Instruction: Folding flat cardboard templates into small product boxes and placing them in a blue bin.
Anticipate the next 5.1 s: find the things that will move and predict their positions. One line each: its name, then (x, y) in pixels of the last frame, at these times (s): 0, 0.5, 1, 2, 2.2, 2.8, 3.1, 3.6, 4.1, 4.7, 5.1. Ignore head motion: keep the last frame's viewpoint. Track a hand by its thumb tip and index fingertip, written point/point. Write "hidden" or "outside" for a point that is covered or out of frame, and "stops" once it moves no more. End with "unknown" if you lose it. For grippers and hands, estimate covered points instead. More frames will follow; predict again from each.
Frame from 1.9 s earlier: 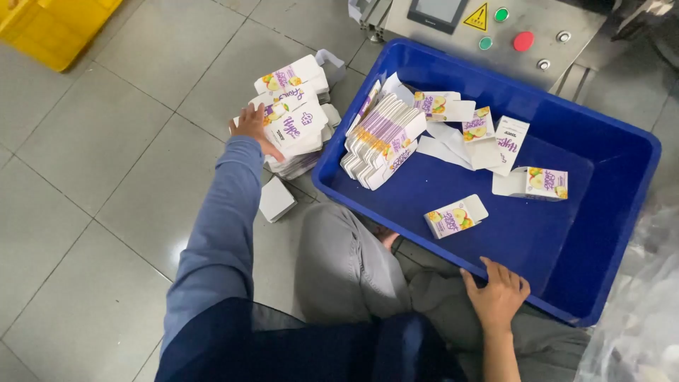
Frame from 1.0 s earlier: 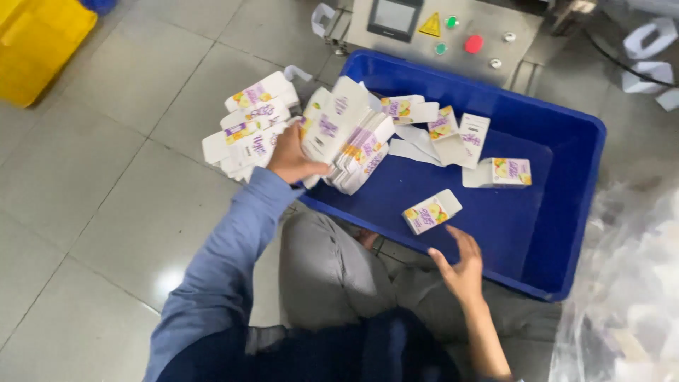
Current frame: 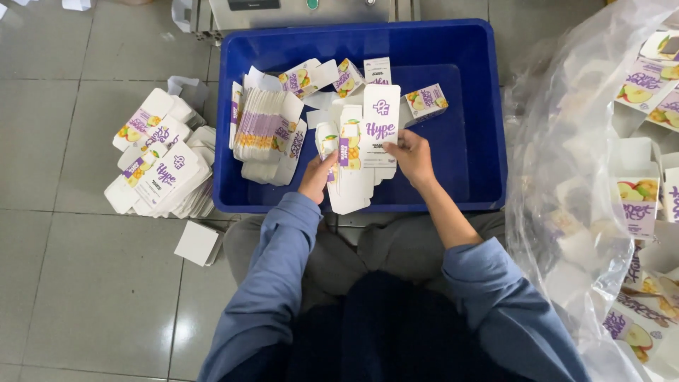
small stack of flat carton templates: (350, 157) (339, 159) (334, 162) (316, 166) stops
white and purple Hype carton: (371, 143) (361, 148) (360, 147) (359, 175) (350, 184) (360, 174) (365, 174) (374, 169) (379, 193) (376, 210) (376, 222)
left hand: (341, 150)/(341, 152) (338, 150)/(337, 154) (334, 152)/(331, 157) (348, 174)/(357, 169) (342, 182)/(355, 179) (365, 171)/(355, 169) (358, 175)/(357, 173) (333, 159)/(351, 174) (371, 195)/(360, 156) (374, 194)/(372, 182) (372, 206)/(362, 181)
right hand: (383, 146)/(390, 135) (382, 148)/(388, 135) (380, 148)/(379, 140) (381, 168)/(378, 159) (362, 181)/(371, 166) (369, 186)/(373, 173) (381, 176)/(383, 161) (380, 185)/(389, 156) (385, 184)/(387, 156) (383, 200)/(397, 180) (378, 207)/(392, 204)

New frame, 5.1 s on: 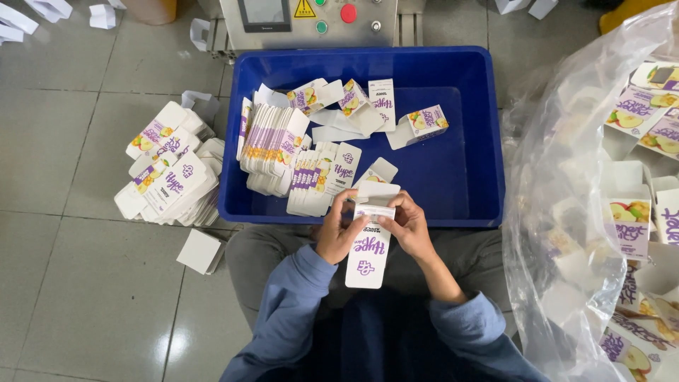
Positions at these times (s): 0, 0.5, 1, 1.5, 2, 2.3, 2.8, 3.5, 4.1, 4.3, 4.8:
white and purple Hype carton: (371, 232) (366, 241) (369, 240) (367, 243) (370, 243) (368, 241) (374, 243) (382, 251) (376, 244) (377, 250) (441, 181)
left hand: (368, 216)/(359, 193) (386, 251)/(348, 205) (383, 258)/(359, 212) (385, 258)/(357, 212) (382, 261)/(362, 210) (381, 257)/(359, 206) (383, 261)/(367, 208) (391, 273)/(378, 211) (387, 262)/(365, 200) (386, 271)/(364, 208) (308, 194)/(300, 180)
right hand: (374, 219)/(387, 216) (371, 228)/(379, 220) (382, 213)/(382, 201) (377, 218)/(373, 210) (382, 218)/(377, 210) (378, 232)/(371, 215) (388, 221)/(376, 214) (383, 247)/(378, 219) (392, 237)/(386, 212) (388, 250)/(384, 232) (460, 165)/(464, 153)

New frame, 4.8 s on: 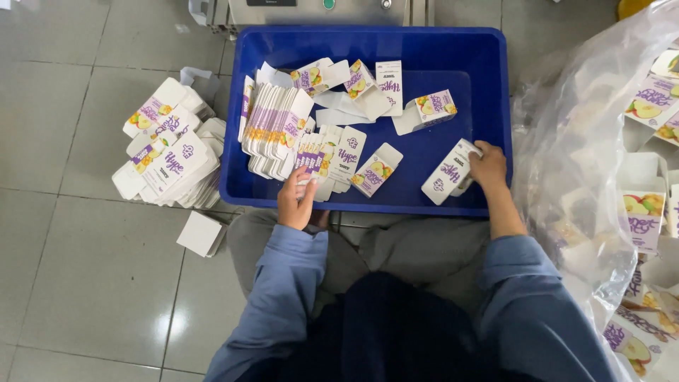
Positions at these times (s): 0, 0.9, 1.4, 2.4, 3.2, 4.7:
white and purple Hype carton: (451, 172) (466, 174) stops
white and purple Hype carton: hidden (340, 159) (339, 156) (342, 141) (398, 234) (432, 301)
left hand: (314, 182)/(306, 167) (321, 181)/(312, 168) (320, 184)/(313, 171) (315, 177)/(296, 162) (405, 227)/(378, 208) (404, 245)/(391, 186)
right hand: (471, 155)/(476, 143) (367, 163)/(373, 156) (335, 172)/(363, 159) (365, 149)/(370, 132) (384, 230)/(398, 191) (410, 226)/(420, 187)

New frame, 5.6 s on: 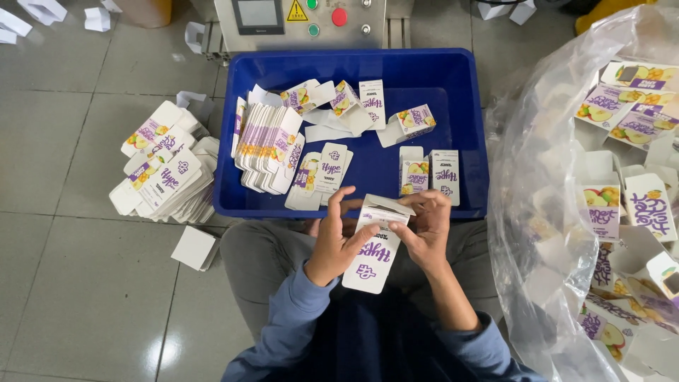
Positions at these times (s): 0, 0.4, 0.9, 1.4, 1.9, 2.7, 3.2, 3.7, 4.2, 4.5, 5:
white and purple Hype carton: (377, 239) (375, 231) (379, 234) (378, 235) (378, 241) (432, 159) (426, 140) stops
white and purple Hype carton: hidden hidden hidden hidden hidden (324, 169) (324, 169) (317, 160) (336, 197) (334, 187) (342, 204)
left hand: (377, 224)/(354, 187) (383, 252)/(366, 192) (387, 256)/(368, 195) (386, 256)/(367, 193) (386, 262)/(369, 196) (271, 185)/(258, 170) (257, 183)/(255, 177) (297, 185)/(279, 168) (352, 196)/(338, 173) (346, 181)/(340, 186) (334, 185)/(328, 174)
right hand: (389, 223)/(424, 195) (394, 208)/(394, 217) (388, 209)/(384, 199) (377, 224)/(373, 198) (377, 231)/(369, 209) (439, 143)/(461, 121) (323, 182)/(347, 167) (347, 161)/(347, 157) (355, 225)/(364, 186) (355, 216)/(379, 176) (382, 223)/(375, 174)

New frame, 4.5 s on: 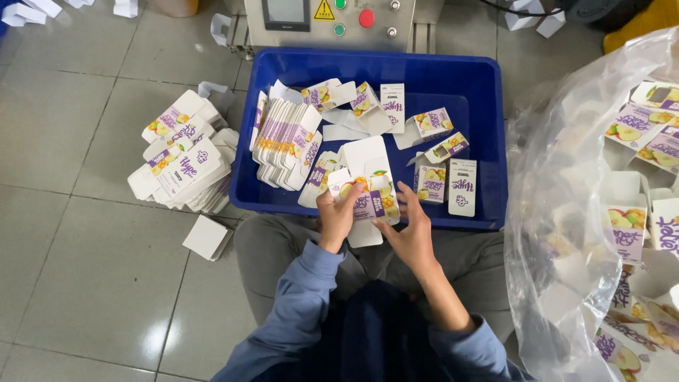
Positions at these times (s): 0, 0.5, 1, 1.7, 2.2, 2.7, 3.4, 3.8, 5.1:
white and purple Hype carton: (364, 191) (366, 207) (395, 211) (394, 249) (391, 249) (388, 227) (390, 233) (390, 237) (449, 183)
left hand: (368, 184)/(361, 189) (354, 187)/(347, 176) (390, 222)/(374, 174) (390, 229)/(392, 221) (391, 232)/(381, 210) (398, 250)/(377, 194) (395, 256)/(379, 201) (397, 260)/(381, 205) (276, 166)/(275, 161)
right hand: (374, 220)/(401, 181) (401, 228)/(399, 180) (404, 212)/(428, 170) (405, 220)/(412, 232) (404, 219)/(432, 192) (407, 210)/(402, 203) (398, 227)/(396, 203) (392, 227)/(387, 207) (347, 186)/(365, 176)

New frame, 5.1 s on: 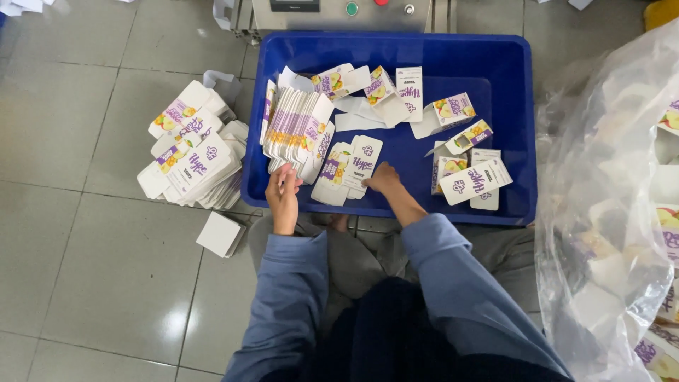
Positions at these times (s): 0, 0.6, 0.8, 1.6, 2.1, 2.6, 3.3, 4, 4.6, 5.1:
white and purple Hype carton: (356, 166) (357, 167) (361, 155) (379, 194) (386, 213) (429, 206) (411, 246) (403, 238) stops
left hand: (292, 171)/(290, 165) (294, 173)/(291, 167) (305, 176)/(296, 166) (403, 213)/(375, 193) (371, 201)/(373, 192) (396, 230)/(374, 177) (419, 239)/(405, 226) (414, 260)/(386, 195) (410, 263)/(389, 193) (403, 265)/(396, 195)
right hand: (364, 183)/(381, 171) (369, 178)/(388, 167) (379, 160)/(382, 157) (404, 220)/(413, 193) (423, 216)/(425, 187) (428, 224)/(442, 191) (425, 219)/(424, 229) (406, 224)/(443, 218) (413, 219)/(415, 201) (420, 219)/(413, 203)

